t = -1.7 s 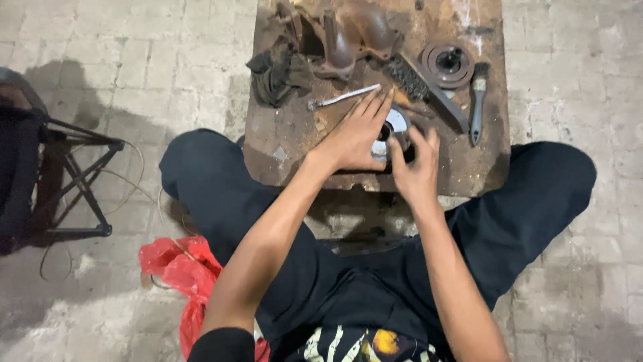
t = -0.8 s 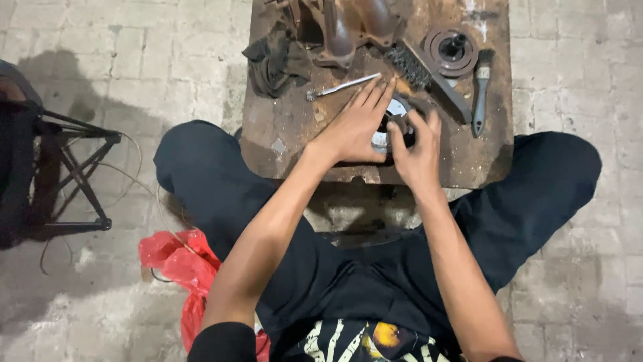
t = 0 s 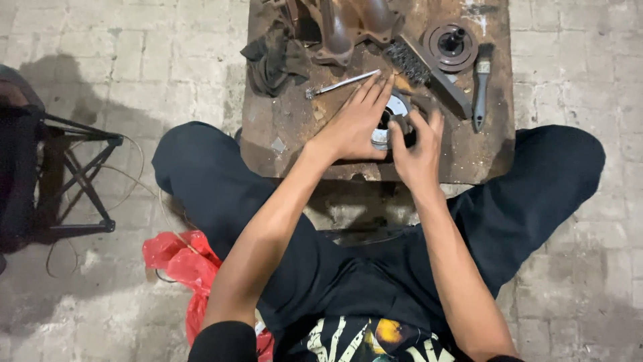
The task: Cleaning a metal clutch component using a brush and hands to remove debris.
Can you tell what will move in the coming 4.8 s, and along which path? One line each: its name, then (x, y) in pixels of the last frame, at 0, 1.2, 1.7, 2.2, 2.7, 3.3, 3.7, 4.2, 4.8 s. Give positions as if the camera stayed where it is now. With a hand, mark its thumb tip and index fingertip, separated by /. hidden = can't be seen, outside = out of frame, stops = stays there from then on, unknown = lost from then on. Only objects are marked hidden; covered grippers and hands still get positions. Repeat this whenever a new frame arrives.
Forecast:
small dark brown piece of sandpaper: (404, 127) (404, 134) (398, 126) (398, 123) (397, 119) (416, 128) (427, 145) (450, 75) (407, 125)
right hand: (390, 125)/(401, 130) (388, 132)/(407, 124) (384, 128)/(397, 128) (384, 124)/(402, 137) (380, 115)/(392, 121) (400, 119)/(414, 112) (412, 148)/(426, 131) (450, 63)/(455, 58) (405, 132)/(401, 127)

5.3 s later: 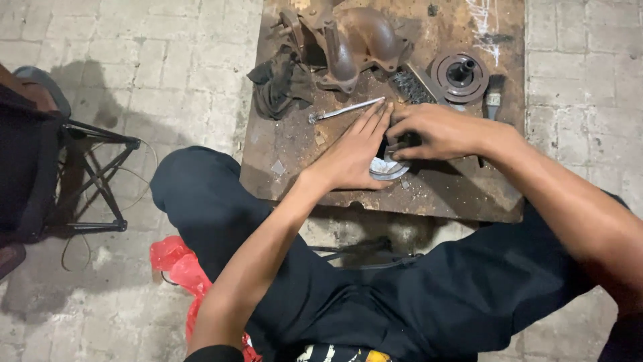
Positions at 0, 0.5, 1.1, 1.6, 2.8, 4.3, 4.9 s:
small dark brown piece of sandpaper: (398, 147) (394, 158) (485, 168) (404, 148) (395, 146) (397, 151) (408, 144)
left hand: (388, 184)/(391, 107) (388, 191)/(391, 105) (391, 190)/(401, 118) (384, 194)/(387, 108) (385, 186)/(388, 102) (390, 194)/(392, 114) (387, 187)/(389, 107)
right hand: (403, 158)/(387, 142) (404, 167)/(380, 144) (509, 204)/(509, 205) (403, 166)/(389, 141) (394, 161)/(384, 145) (396, 158)/(390, 152) (406, 157)/(392, 141)

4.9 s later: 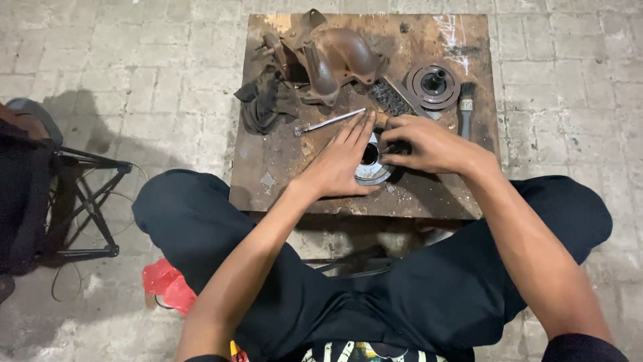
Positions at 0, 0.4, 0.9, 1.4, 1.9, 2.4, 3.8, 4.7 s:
small dark brown piece of sandpaper: (392, 149) (383, 151) (386, 154) (374, 156) (386, 144) (375, 153) stops
right hand: (391, 161)/(377, 147) (381, 166)/(369, 149) (386, 168)/(377, 147) (373, 172)/(362, 153) (386, 164)/(382, 136) (372, 170)/(369, 152) stops

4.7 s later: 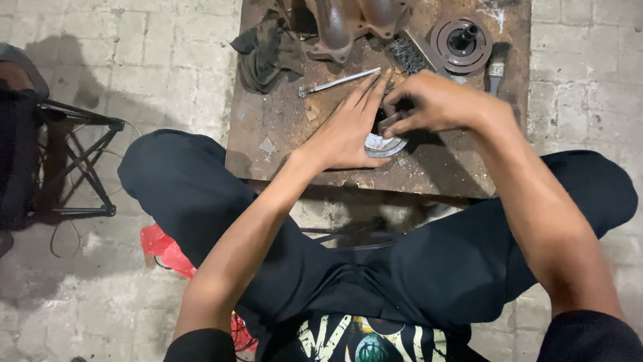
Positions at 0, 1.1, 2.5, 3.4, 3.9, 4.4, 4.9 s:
right hand: (390, 138)/(385, 119) (392, 138)/(400, 124) (382, 143)/(384, 119) (388, 138)/(391, 117) (392, 140)/(393, 123) (385, 134)/(388, 121) (392, 140)/(388, 130)

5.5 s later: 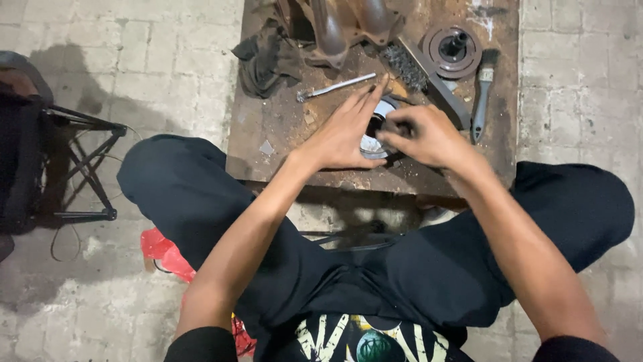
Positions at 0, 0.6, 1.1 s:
right hand: (384, 138)/(397, 140) (389, 142)/(409, 149) (385, 140)/(394, 147)

